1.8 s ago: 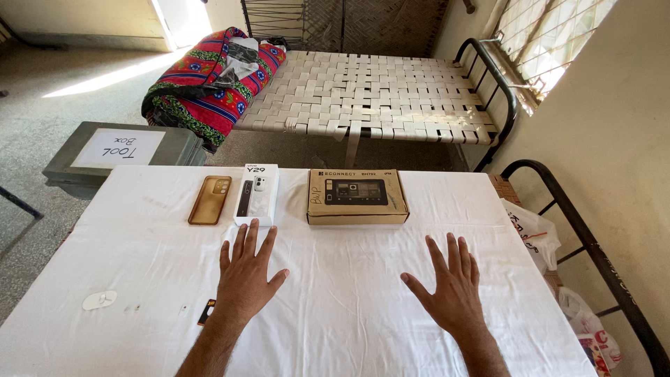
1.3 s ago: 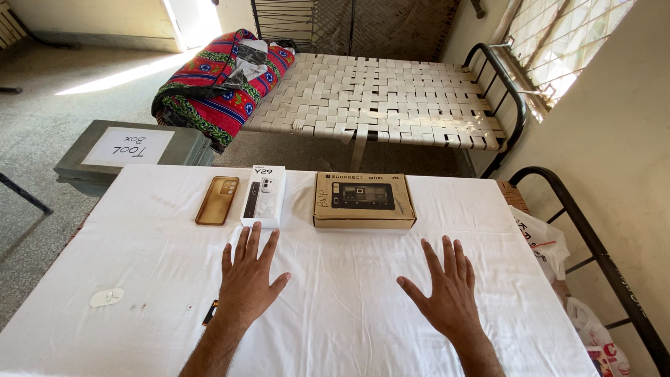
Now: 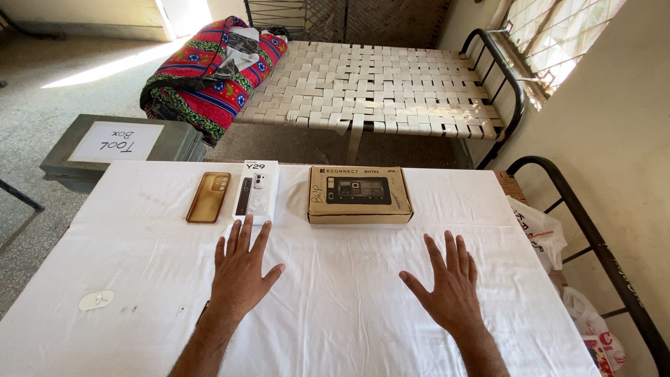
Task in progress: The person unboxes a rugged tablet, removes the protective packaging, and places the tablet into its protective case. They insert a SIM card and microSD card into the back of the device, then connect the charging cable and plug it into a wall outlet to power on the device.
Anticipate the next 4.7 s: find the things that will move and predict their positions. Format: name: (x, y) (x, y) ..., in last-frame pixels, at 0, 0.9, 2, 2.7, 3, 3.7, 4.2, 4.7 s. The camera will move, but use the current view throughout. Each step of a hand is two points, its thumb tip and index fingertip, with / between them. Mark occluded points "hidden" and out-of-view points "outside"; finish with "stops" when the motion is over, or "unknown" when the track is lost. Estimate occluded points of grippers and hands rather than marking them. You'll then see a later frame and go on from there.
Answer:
brown cardboard tablet box: (359, 194) (362, 188) (478, 296) (487, 311) (483, 308) (481, 307) (495, 309) (479, 305)
left hand: (283, 267)/(266, 222) (328, 197)/(315, 187) (424, 304)/(394, 276) (434, 357)/(419, 277) (432, 350)/(428, 269) (432, 332)/(428, 266) (491, 354)/(473, 274) (516, 342)/(487, 274)
right hand: (402, 277)/(428, 235) (399, 198)/(417, 185) (528, 310)/(540, 288) (467, 349)/(488, 289) (476, 351)/(499, 291) (491, 342)/(507, 296) (547, 360)/(531, 272) (532, 342)/(522, 279)

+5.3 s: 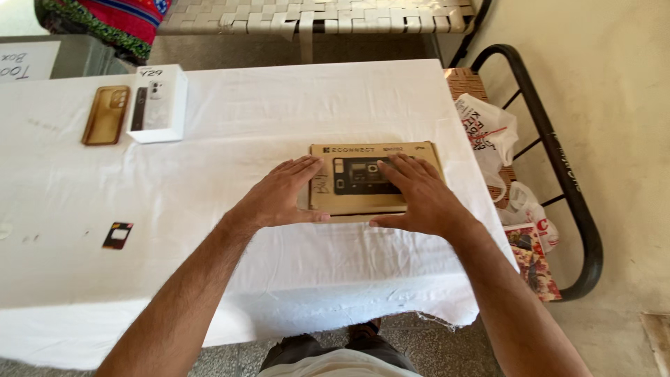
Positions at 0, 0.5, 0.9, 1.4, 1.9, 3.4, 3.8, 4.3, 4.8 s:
brown cardboard tablet box: (376, 180) (377, 184) (373, 180) (376, 179) (381, 180) (370, 155) (374, 144) (371, 150) (369, 121)
left hand: (328, 223)/(318, 161) (331, 208)/(321, 166) (370, 223)/(359, 163) (411, 211)/(400, 168) (402, 180)/(382, 162) (308, 120)/(289, 117) (373, 188)/(355, 150) (326, 165)/(306, 155) (332, 138)/(307, 123)
right hand: (374, 225)/(383, 164) (345, 214)/(357, 168) (394, 217)/(406, 154) (434, 211)/(440, 175) (442, 170)/(445, 146) (423, 118)/(425, 118) (377, 184)/(392, 142) (414, 177)/(435, 158) (409, 144)/(429, 126)

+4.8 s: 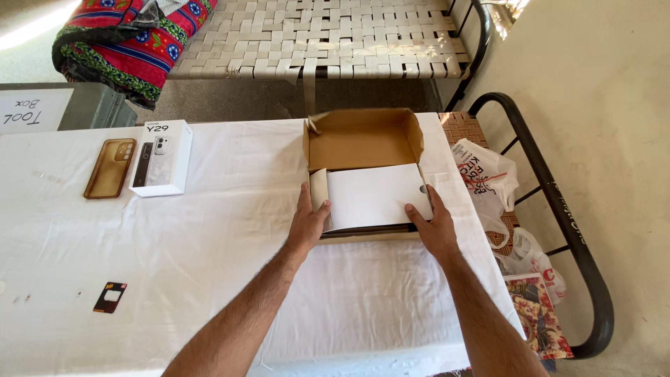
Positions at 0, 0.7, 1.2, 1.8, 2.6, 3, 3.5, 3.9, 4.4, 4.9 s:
white paper sheet: (374, 197) (392, 196) (386, 257) (364, 277) (373, 287) stops
black tablet with green corners: hidden hidden (373, 194) (373, 194) (373, 194) (371, 191) (371, 192) (368, 185) (372, 186) (384, 259)
translucent plastic sleeve: hidden hidden (373, 194) (373, 194) (373, 194) (371, 191) (371, 192) (368, 185) (372, 186) (384, 259)
left hand: (329, 199)/(304, 181) (348, 216)/(323, 181) (329, 244)/(323, 232) (363, 308)/(353, 271) (360, 225)/(359, 198) (354, 225)/(348, 188) (355, 215)/(350, 183) (345, 195)/(339, 194) (349, 206)/(342, 173) (355, 291)/(343, 227)
right hand: (407, 204)/(428, 185) (435, 208)/(447, 191) (440, 273)/(453, 247) (368, 305)/(371, 268) (390, 221)/(392, 193) (389, 215)/(397, 189) (382, 216)/(386, 199) (381, 200)/(385, 185) (412, 196)/(399, 179) (411, 266)/(395, 260)

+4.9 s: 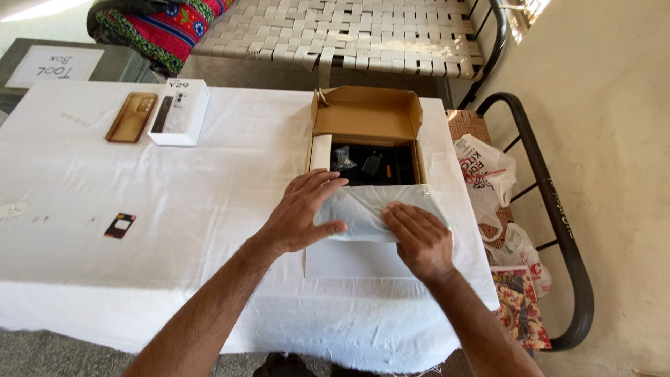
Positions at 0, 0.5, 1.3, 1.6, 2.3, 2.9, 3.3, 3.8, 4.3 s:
black tablet with green corners: (377, 213) (365, 238) stops
translucent plastic sleeve: (377, 213) (365, 238) stops
black charger plug: (372, 164) (372, 164) (372, 164) (372, 164) (359, 142) (266, 174) (267, 176) stops
left hand: (346, 231)/(342, 180) (356, 275)/(349, 220) (362, 204)/(354, 185) (369, 170)/(366, 158) (351, 155)/(347, 138) (257, 182)/(257, 168) (265, 172)/(257, 160) (330, 162)/(329, 146) (332, 162)/(331, 149)
right hand: (401, 219)/(387, 212) (379, 254)/(368, 241) (395, 198)/(400, 186) (389, 171)/(398, 156) (364, 156)/(369, 139) (273, 187)/(272, 168) (282, 185)/(284, 166) (356, 162)/(364, 153) (364, 160)/(369, 160)

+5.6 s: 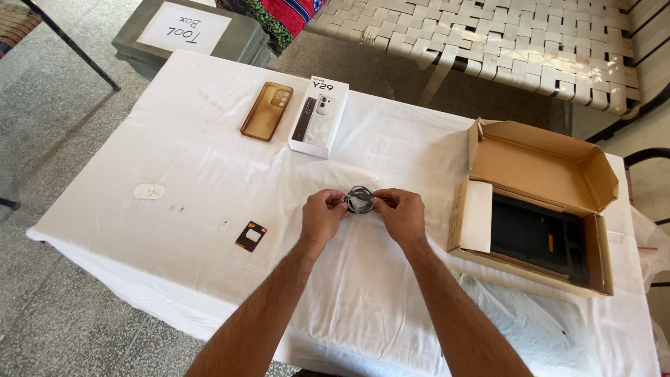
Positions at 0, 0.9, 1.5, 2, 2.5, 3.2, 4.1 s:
coiled cable in clear wrap: (359, 199) (368, 211) stops
black rugged tablet case: (536, 238) (529, 244) (528, 243) (593, 238) (514, 228) (364, 268) (369, 285)
left hand: (345, 203)/(344, 197) (509, 244)/(510, 219) (486, 238)/(495, 215) (504, 227)/(493, 209) (454, 215)/(443, 198) (312, 272)/(309, 246) (341, 279)/(334, 257)
right hand: (374, 199)/(375, 193) (569, 257)/(578, 252) (578, 247)/(586, 248) outside (600, 252)/(631, 232) (417, 298)/(434, 263) (441, 318)/(441, 292)

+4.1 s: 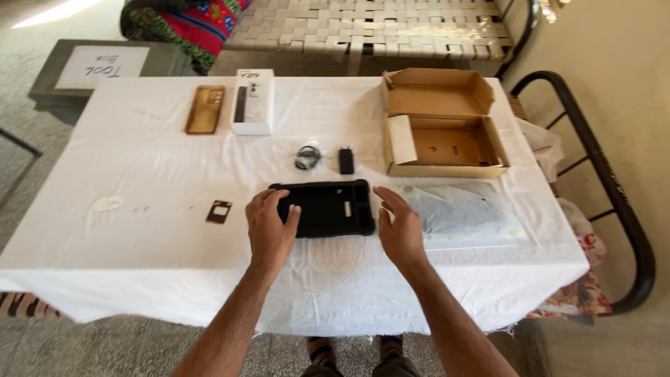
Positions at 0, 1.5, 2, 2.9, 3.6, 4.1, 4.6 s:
black tablet with green corners: (452, 210) (436, 196) (480, 173) (503, 181) (500, 178) (504, 176) (495, 167)
translucent plastic sleeve: (456, 212) (441, 196) (492, 175) (510, 188) (503, 196) (494, 203) (493, 203)
black rugged tablet case: (322, 208) (344, 206) stops
left hand: (297, 209)/(286, 194) (399, 187)/(382, 172) (478, 153)/(474, 131) (484, 163)/(468, 160) (487, 169)/(469, 155) (515, 163)/(499, 147) (499, 155)/(484, 141)
right hand: (385, 210)/(378, 190) (480, 198)/(479, 190) (511, 176)/(511, 152) (538, 161)/(531, 143) (523, 174)/(519, 161) (504, 188)/(500, 171) (494, 184)/(489, 167)

